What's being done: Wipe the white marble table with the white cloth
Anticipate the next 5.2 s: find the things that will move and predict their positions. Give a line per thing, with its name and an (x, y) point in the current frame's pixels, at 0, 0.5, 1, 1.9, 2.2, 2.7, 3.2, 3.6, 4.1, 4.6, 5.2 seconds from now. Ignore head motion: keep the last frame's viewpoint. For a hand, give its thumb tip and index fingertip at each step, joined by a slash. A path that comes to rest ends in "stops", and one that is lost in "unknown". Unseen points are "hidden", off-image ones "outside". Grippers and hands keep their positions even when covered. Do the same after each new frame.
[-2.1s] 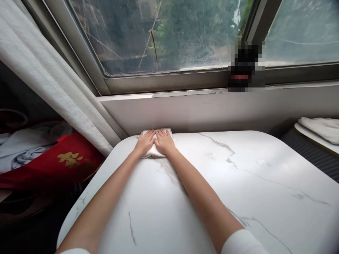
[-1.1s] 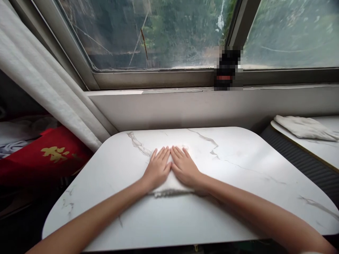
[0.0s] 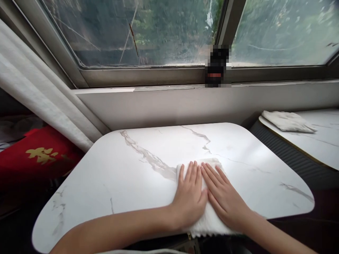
folded white cloth: (207, 198) (199, 153) (198, 132) (241, 158) (234, 133) (259, 153) (261, 185) (221, 138) (217, 142) (219, 207) (187, 137)
left hand: (206, 186)/(203, 165) (198, 145)/(197, 136) (198, 127)/(197, 122) (241, 152)/(237, 140) (235, 129)/(230, 122) (261, 148)/(254, 137) (265, 179)/(258, 161) (221, 132)/(218, 125) (217, 138)/(213, 129) (222, 204)/(223, 179) (183, 131)/(183, 124)
right hand: (206, 189)/(199, 168) (200, 147)/(196, 138) (201, 129)/(198, 123) (241, 152)/(234, 140) (235, 129)/(228, 123) (262, 148)/(254, 138) (264, 179)/(258, 160) (224, 133)/(219, 126) (219, 138)/(214, 130) (221, 206)/(215, 183) (187, 133)/(183, 125)

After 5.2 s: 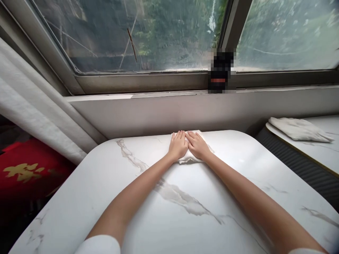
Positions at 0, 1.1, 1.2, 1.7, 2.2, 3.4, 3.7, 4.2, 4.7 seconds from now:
folded white cloth: (189, 147) (165, 207) (161, 180) (157, 144) (134, 242) (87, 190) outside (129, 153) (141, 165)
left hand: (185, 140)/(184, 133) (162, 190)/(164, 171) (157, 167)/(158, 155) (154, 137)/(156, 132) (134, 209)/(143, 186) (87, 177)/(97, 163) (58, 239)/(77, 208) (126, 146)/(129, 139) (138, 156)/(141, 147)
right hand: (189, 143)/(185, 134) (163, 199)/(162, 173) (157, 173)/(158, 155) (156, 140)/(158, 131) (135, 231)/(133, 198) (82, 187)/(92, 166) outside/(61, 220) (127, 147)/(130, 139) (140, 159)/(141, 147)

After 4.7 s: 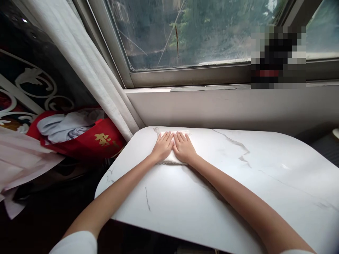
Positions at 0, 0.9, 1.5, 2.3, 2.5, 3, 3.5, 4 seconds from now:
folded white cloth: (173, 150) (197, 142) (218, 166) (239, 149) (237, 140) (283, 189) (304, 188) (289, 148)
left hand: (172, 141)/(174, 134) (196, 137)/(197, 130) (218, 157)/(215, 145) (239, 141)/(237, 133) (237, 132)/(235, 126) (286, 180)/(274, 160) (307, 180)/(295, 161) (292, 142)/(282, 132)
right hand: (174, 144)/(174, 134) (199, 137)/(198, 129) (220, 158)/(216, 146) (242, 142)/(238, 133) (242, 133)/(236, 127) (288, 182)/(276, 161) (310, 180)/(295, 160) (295, 143)/(283, 134)

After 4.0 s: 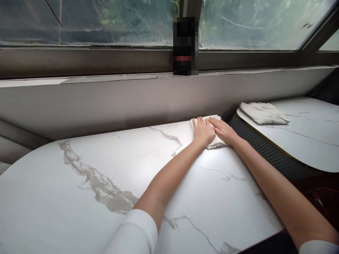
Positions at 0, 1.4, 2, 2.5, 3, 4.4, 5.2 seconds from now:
folded white cloth: (211, 133) (192, 132) (201, 215) (174, 163) (160, 134) (129, 141) (96, 220)
left hand: (211, 127)/(206, 120) (191, 125)/(189, 118) (205, 203)/(201, 175) (171, 155)/(170, 141) (157, 128)/(157, 121) (124, 131)/(127, 125) (95, 202)/(102, 177)
right hand: (214, 128)/(208, 121) (195, 126)/(190, 119) (204, 206)/(200, 181) (173, 156)/(170, 143) (161, 129)/(159, 121) (126, 137)/(128, 126) (99, 208)/(104, 179)

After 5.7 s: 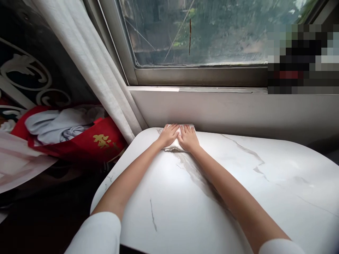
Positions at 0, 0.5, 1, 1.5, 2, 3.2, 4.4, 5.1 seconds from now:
folded white cloth: (177, 138) (150, 199) (138, 162) (155, 138) (167, 231) (201, 183) (220, 150) outside
left hand: (177, 132)/(179, 126) (150, 185)/(157, 167) (141, 153)/(146, 143) (157, 132)/(160, 127) (165, 209)/(173, 185) (201, 169)/(200, 156) (221, 144)/(220, 135) (285, 236)/(280, 203)
right hand: (179, 135)/(181, 126) (149, 196)/(152, 171) (139, 160)/(144, 144) (156, 138)/(160, 127) (169, 232)/(165, 194) (204, 178)/(201, 159) (226, 146)/(223, 136) (284, 238)/(286, 208)

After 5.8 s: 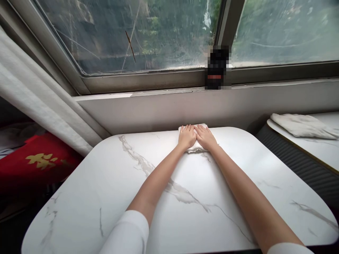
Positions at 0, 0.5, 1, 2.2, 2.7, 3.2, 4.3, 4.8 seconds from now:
folded white cloth: (195, 139) (230, 206) (219, 160) (265, 167) (239, 138) (285, 206) (212, 142) (221, 220)
left hand: (194, 132)/(193, 126) (232, 193)/(223, 172) (218, 152)/(215, 141) (266, 159)/(259, 146) (239, 133)/(234, 125) (288, 196)/(277, 173) (212, 137)/(210, 129) (222, 208)/(222, 184)
right hand: (197, 133)/(194, 127) (231, 195)/(222, 173) (220, 151)/(216, 141) (268, 158)/(259, 147) (242, 134)/(235, 127) (288, 198)/(281, 174) (215, 138)/(211, 130) (221, 212)/(219, 186)

